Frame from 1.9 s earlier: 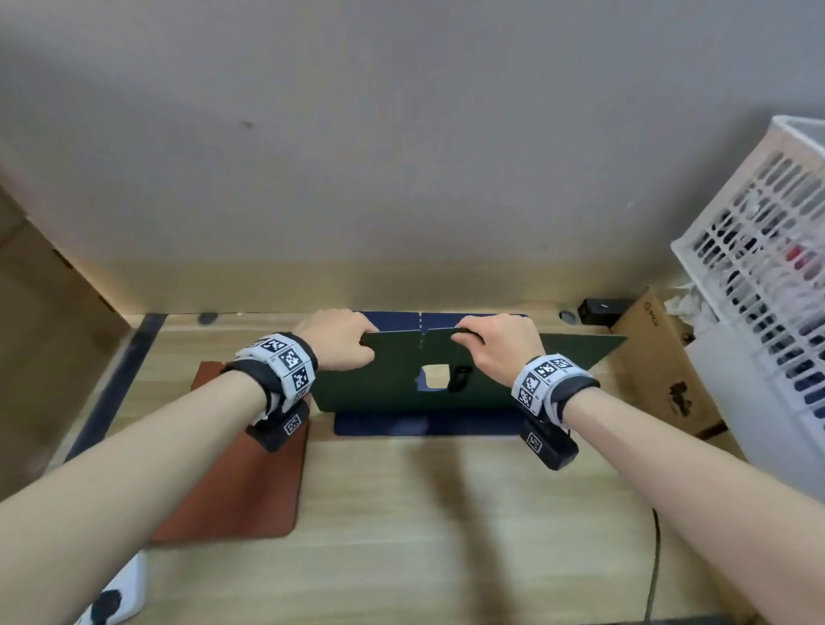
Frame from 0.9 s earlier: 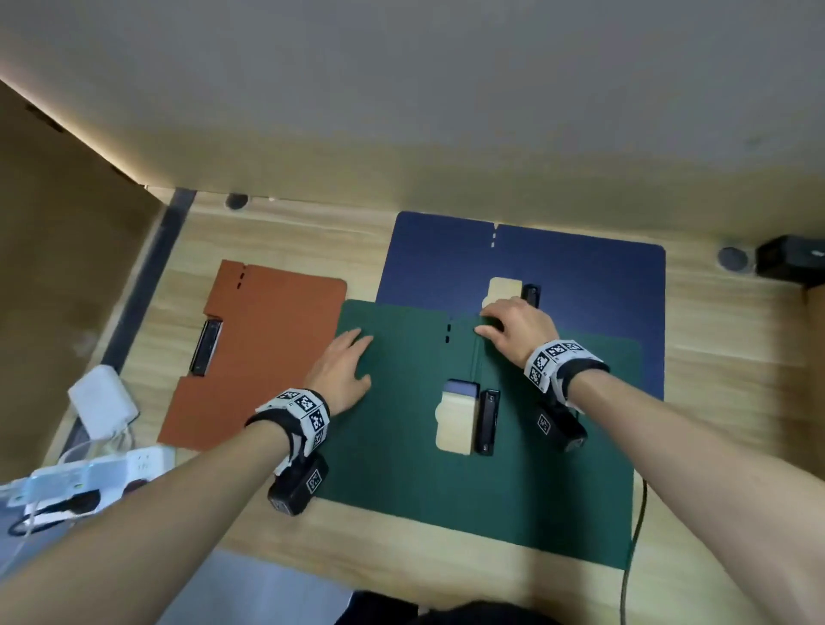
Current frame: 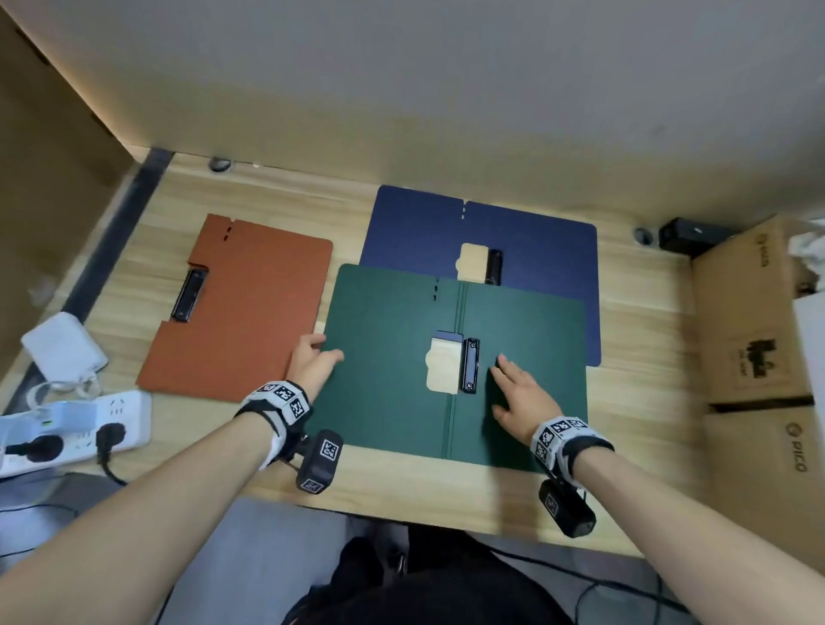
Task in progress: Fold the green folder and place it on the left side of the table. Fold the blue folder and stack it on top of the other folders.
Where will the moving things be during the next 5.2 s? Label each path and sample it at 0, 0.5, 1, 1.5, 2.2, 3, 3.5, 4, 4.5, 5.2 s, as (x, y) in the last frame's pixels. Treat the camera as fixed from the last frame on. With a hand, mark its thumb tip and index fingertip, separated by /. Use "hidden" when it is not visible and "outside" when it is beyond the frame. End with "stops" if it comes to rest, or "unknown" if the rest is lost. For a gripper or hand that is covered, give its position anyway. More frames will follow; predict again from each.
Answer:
green folder: (454, 367) (423, 374) (466, 384) (489, 376) (449, 366) (255, 310) (242, 309) (247, 296) stops
blue folder: (483, 258) (483, 258) (483, 258) (483, 258) (483, 258) (483, 258) (483, 258) (483, 258) (476, 272) (455, 290)
left hand: (342, 358)/(325, 340) (311, 345)/(308, 322) (414, 321)/(426, 306) (445, 343)/(446, 333) (385, 328)/(389, 341) (195, 285)/(193, 265) (181, 286)/(184, 265) (237, 270)/(233, 244) (360, 294)/(357, 285) (334, 306)/(330, 302)
right hand: (497, 407)/(495, 365) (450, 407)/(457, 365) (472, 355)/(471, 344) (547, 365)/(542, 366) (498, 360)/(517, 367) (314, 298)/(336, 301) (300, 298)/(324, 303) (377, 316)/(382, 313) (509, 343)/(515, 322) (501, 361)/(495, 361)

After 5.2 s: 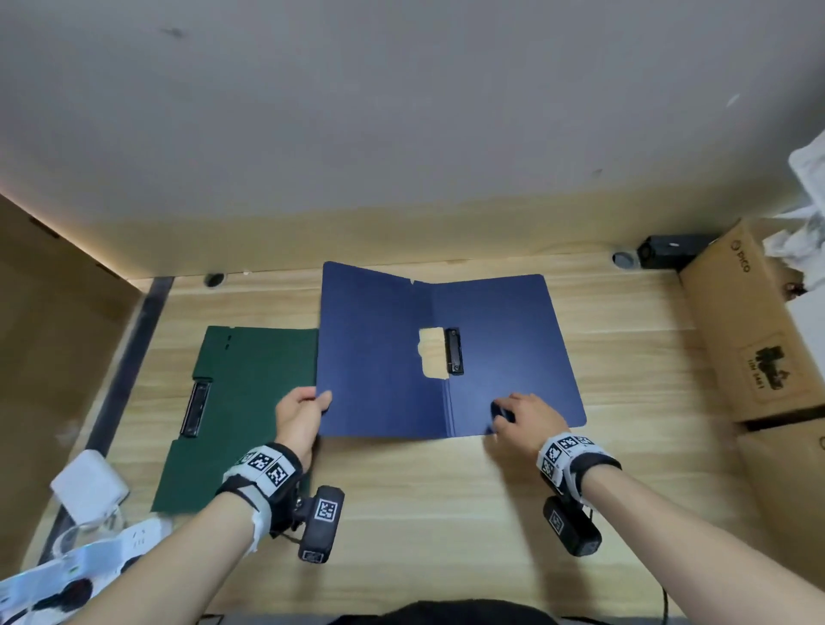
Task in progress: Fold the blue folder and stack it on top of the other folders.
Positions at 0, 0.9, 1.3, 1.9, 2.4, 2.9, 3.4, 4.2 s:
blue folder: (445, 354) (451, 358) (455, 365) (372, 356) (261, 408) (264, 412) (276, 414) (362, 308)
left hand: (328, 398)/(324, 395) (432, 362)/(435, 365) (399, 426)/(384, 404) (301, 405)/(308, 392) (181, 460)/(181, 452) (182, 421)/(184, 413) (218, 385)/(220, 403) (288, 301)/(286, 289)
right hand: (501, 421)/(497, 420) (513, 374)/(502, 384) (511, 406)/(526, 377) (401, 377)/(423, 360) (294, 413)/(311, 405) (300, 413)/(323, 405) (304, 405)/(322, 403) (404, 305)/(425, 296)

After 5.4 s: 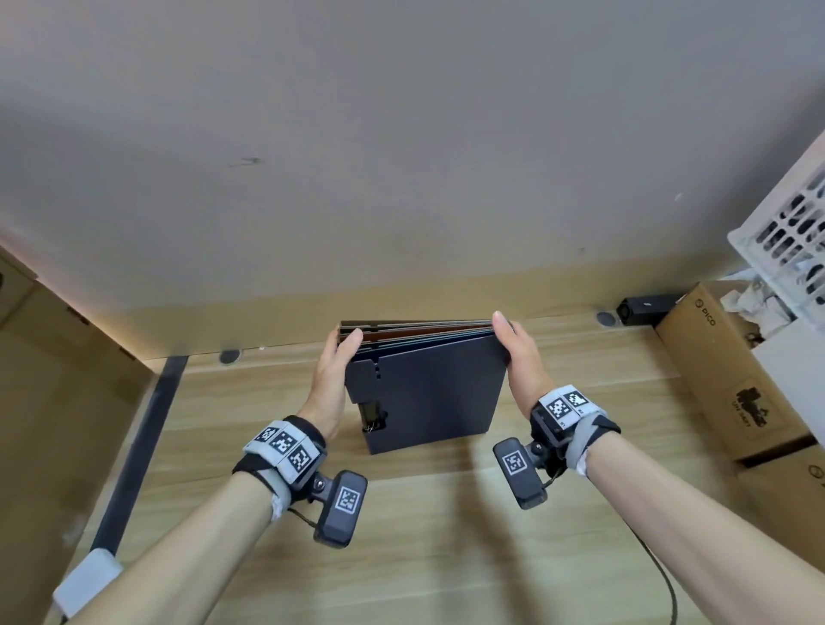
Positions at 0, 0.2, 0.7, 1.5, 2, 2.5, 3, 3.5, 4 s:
green folder: (419, 340) (424, 343) (438, 344) (429, 354) (426, 358) (370, 342) hidden hidden hidden
blue folder: (429, 393) (430, 396) (434, 396) (446, 392) (431, 399) (401, 391) (261, 391) (219, 413) (217, 417)
orange-brown folder: (406, 332) (411, 338) (428, 341) (407, 346) (395, 349) (370, 341) hidden hidden hidden
left hand: (360, 327)/(358, 324) (360, 314)/(371, 328) (381, 321)/(381, 300) (441, 351)/(414, 349) (380, 429)/(362, 387) (347, 421)/(343, 404) (202, 399)/(205, 386) (163, 406)/(157, 408) (160, 409)/(159, 413)
right hand: (490, 312)/(480, 330) (493, 311)/(493, 336) (499, 319)/(482, 316) (485, 387)/(484, 372) (484, 396)/(481, 379) (453, 398)/(450, 382) (312, 387)/(318, 384) (264, 406)/(282, 410) (255, 409)/(281, 407)

